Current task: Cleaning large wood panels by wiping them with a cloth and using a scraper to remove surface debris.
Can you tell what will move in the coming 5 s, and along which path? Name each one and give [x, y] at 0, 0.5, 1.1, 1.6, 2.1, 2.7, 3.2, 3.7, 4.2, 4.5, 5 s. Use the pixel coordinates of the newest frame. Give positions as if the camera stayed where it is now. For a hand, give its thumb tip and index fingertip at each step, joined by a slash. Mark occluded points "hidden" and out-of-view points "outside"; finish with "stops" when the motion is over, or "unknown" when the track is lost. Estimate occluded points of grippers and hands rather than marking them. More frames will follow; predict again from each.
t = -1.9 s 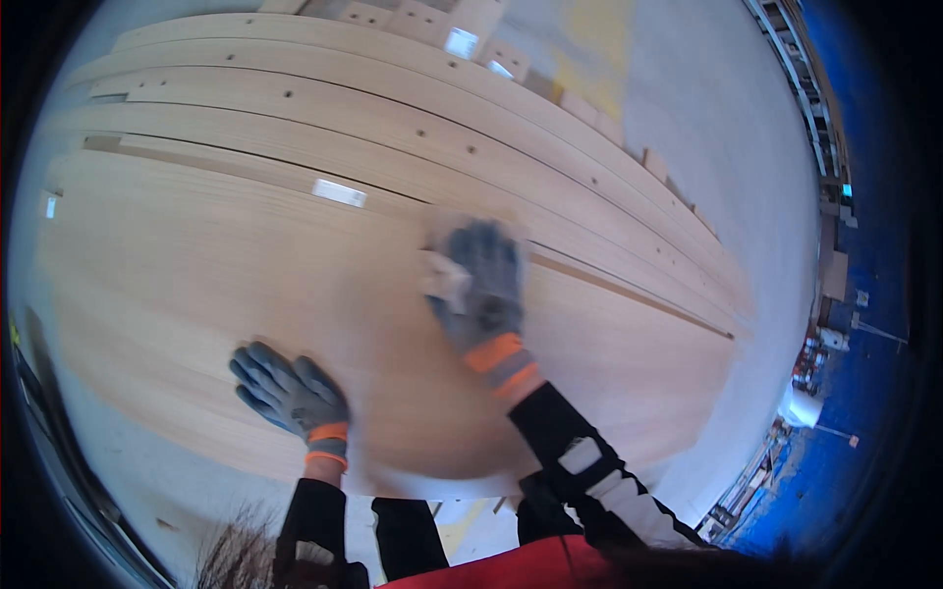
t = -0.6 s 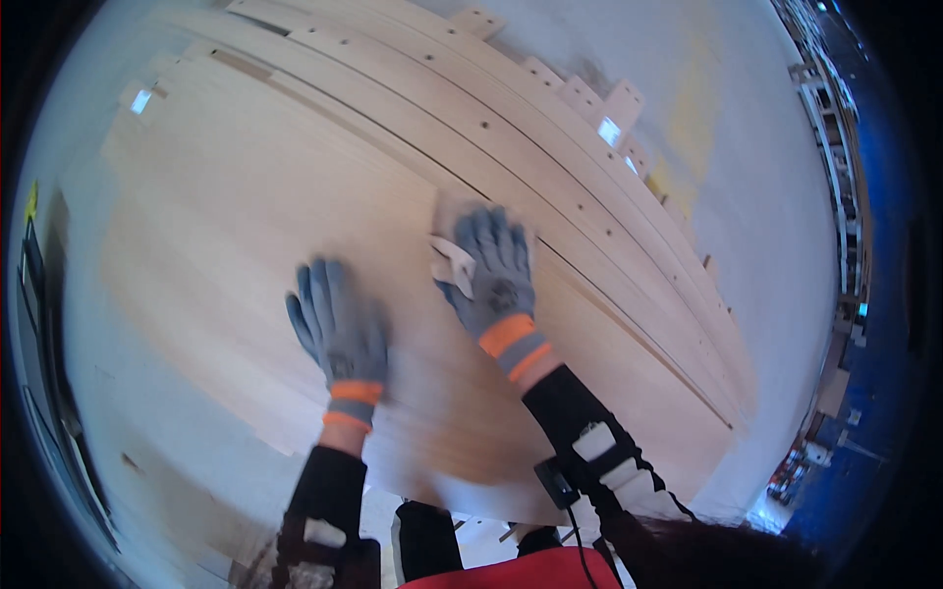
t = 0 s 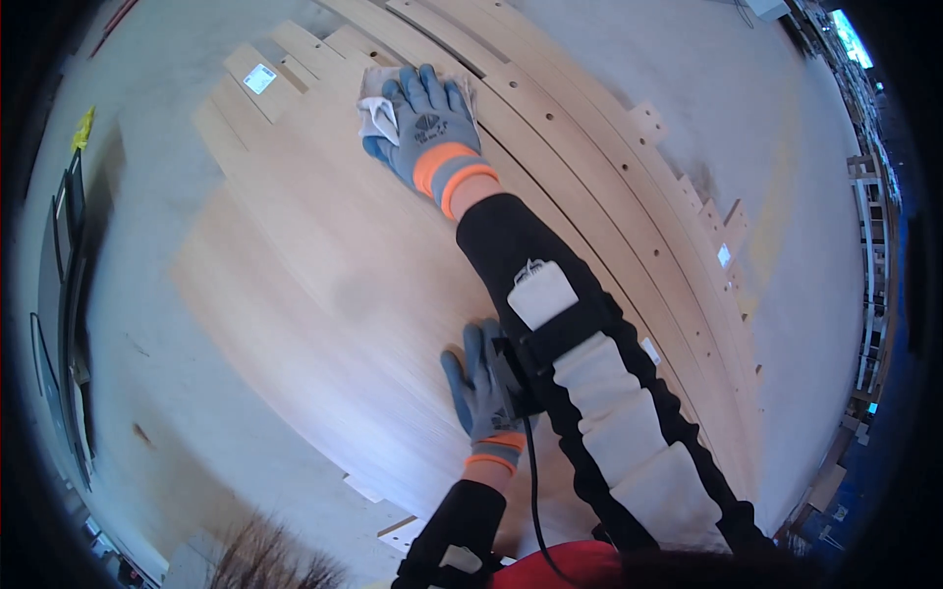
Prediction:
crumpled off-white wiping cloth: [398, 106] [526, 253] [470, 223] [326, 64] [328, 67] [216, 203] [386, 65] [592, 305] [703, 454] [717, 477] [724, 487]
left hand: [518, 355]/[501, 319] [528, 362]/[500, 324] [531, 361]/[503, 324] [515, 378]/[499, 359] [544, 366]/[531, 332] [342, 275]/[335, 247] [538, 373]/[522, 343] [487, 333]/[464, 292] [410, 282]/[390, 245] [661, 453]/[674, 425] [712, 492]/[724, 473]
right hand: [372, 133]/[393, 83] [518, 280]/[529, 227] [460, 252]/[466, 198] [293, 87]/[308, 60] [308, 78]/[324, 61] [209, 239]/[212, 203] [362, 91]/[377, 55] [577, 327]/[599, 286] [692, 456]/[711, 444] [713, 474]/[723, 467] [718, 491]/[729, 480]

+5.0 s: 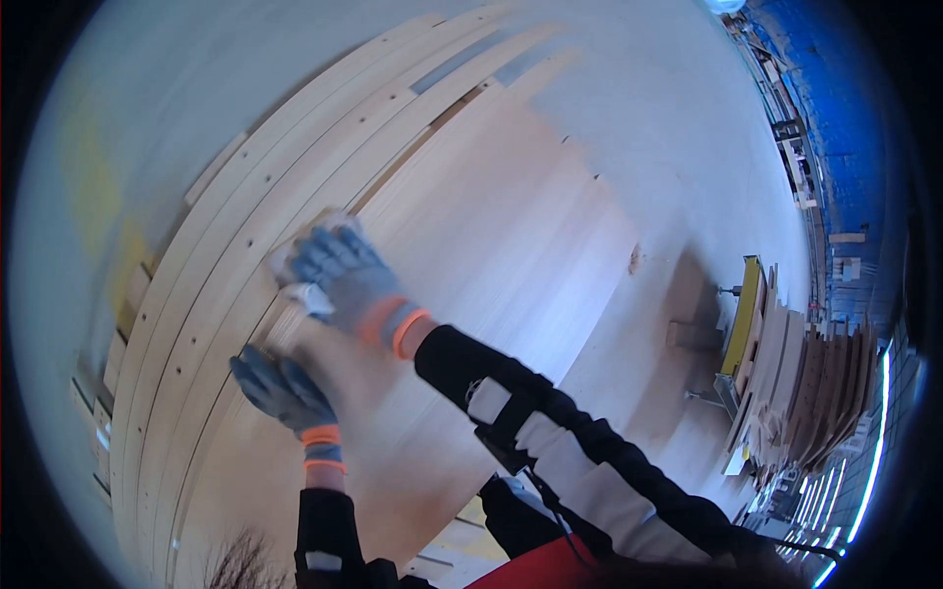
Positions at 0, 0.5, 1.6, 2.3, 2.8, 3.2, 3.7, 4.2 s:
crumpled off-white wiping cloth: [308, 271] [486, 90] [573, 178] [621, 521] [673, 568] [688, 574] [691, 575] [720, 548]
left hand: [284, 360]/[246, 347] [309, 348]/[265, 335] unknown
right hand: [307, 302]/[295, 259] [472, 104]/[491, 78] [564, 194]/[579, 172] [633, 515]/[628, 511] [685, 568]/[674, 557] [704, 573]/[687, 565] [696, 578]/[692, 570] [726, 552]/[720, 542]

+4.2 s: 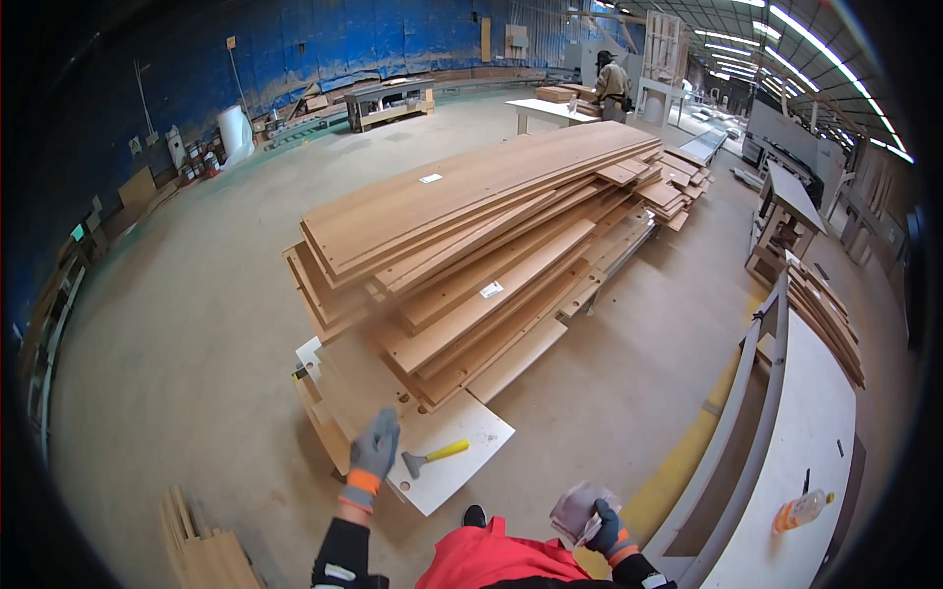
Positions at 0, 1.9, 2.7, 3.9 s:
crumpled off-white wiping cloth: [582, 514] [617, 209] [421, 336] [320, 242]
left hand: [394, 429]/[389, 416] [370, 314]/[343, 316] [335, 382]/[335, 357] [393, 310]/[367, 312]
right hand: [600, 502]/[583, 501] [624, 226]/[630, 206] [443, 340]/[409, 327] [330, 258]/[315, 253]

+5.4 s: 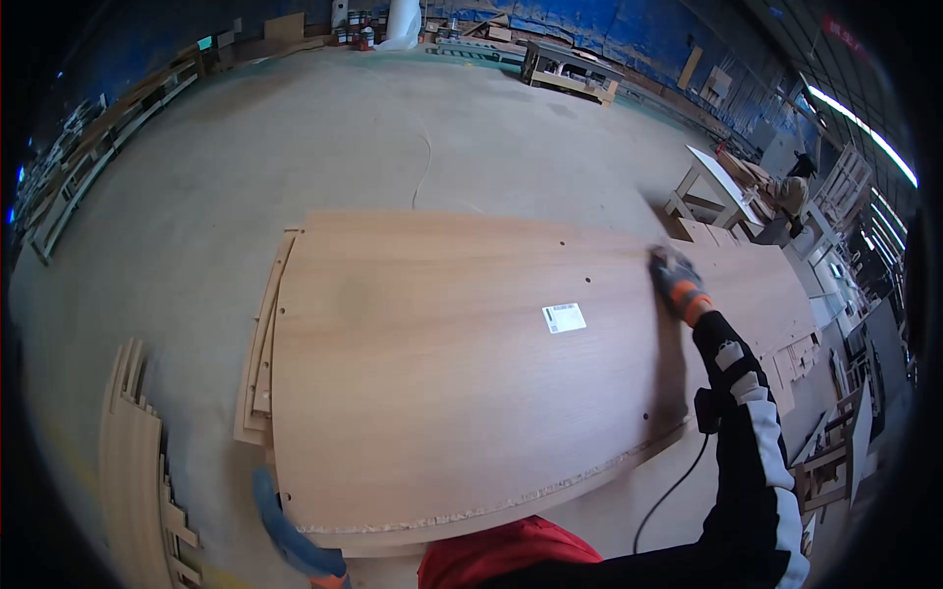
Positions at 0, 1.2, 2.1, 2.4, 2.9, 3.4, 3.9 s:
crumpled off-white wiping cloth: [665, 262] [650, 255] [461, 532] [616, 468] [671, 409] [762, 313] [586, 355]
left hand: [331, 511]/[264, 485] [297, 507]/[260, 482] [233, 526]/[208, 508] [317, 588]/[248, 539] [551, 430]/[540, 398] [560, 438]/[541, 404] [535, 456]/[474, 436]
right hand: [655, 255]/[661, 251] [640, 256]/[651, 242] [461, 577]/[430, 547] [612, 487]/[624, 450] [661, 429]/[667, 399] [751, 314]/[753, 306] [597, 379]/[580, 351]

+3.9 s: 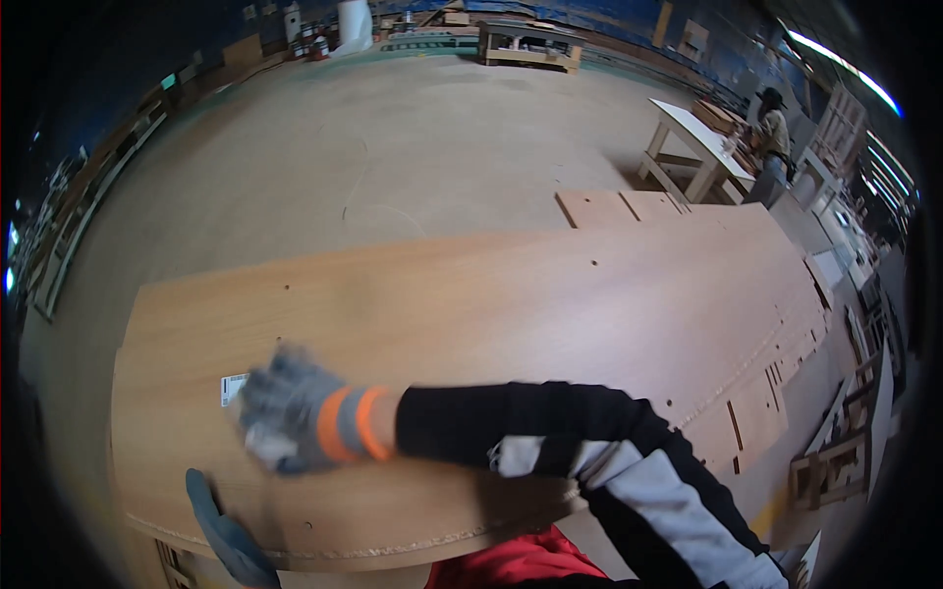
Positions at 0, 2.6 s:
crumpled off-white wiping cloth: [271, 423] [658, 427]
left hand: [214, 509]/[191, 477] [326, 563]/[272, 519]
right hand: [288, 452]/[262, 418] [658, 449]/[661, 423]

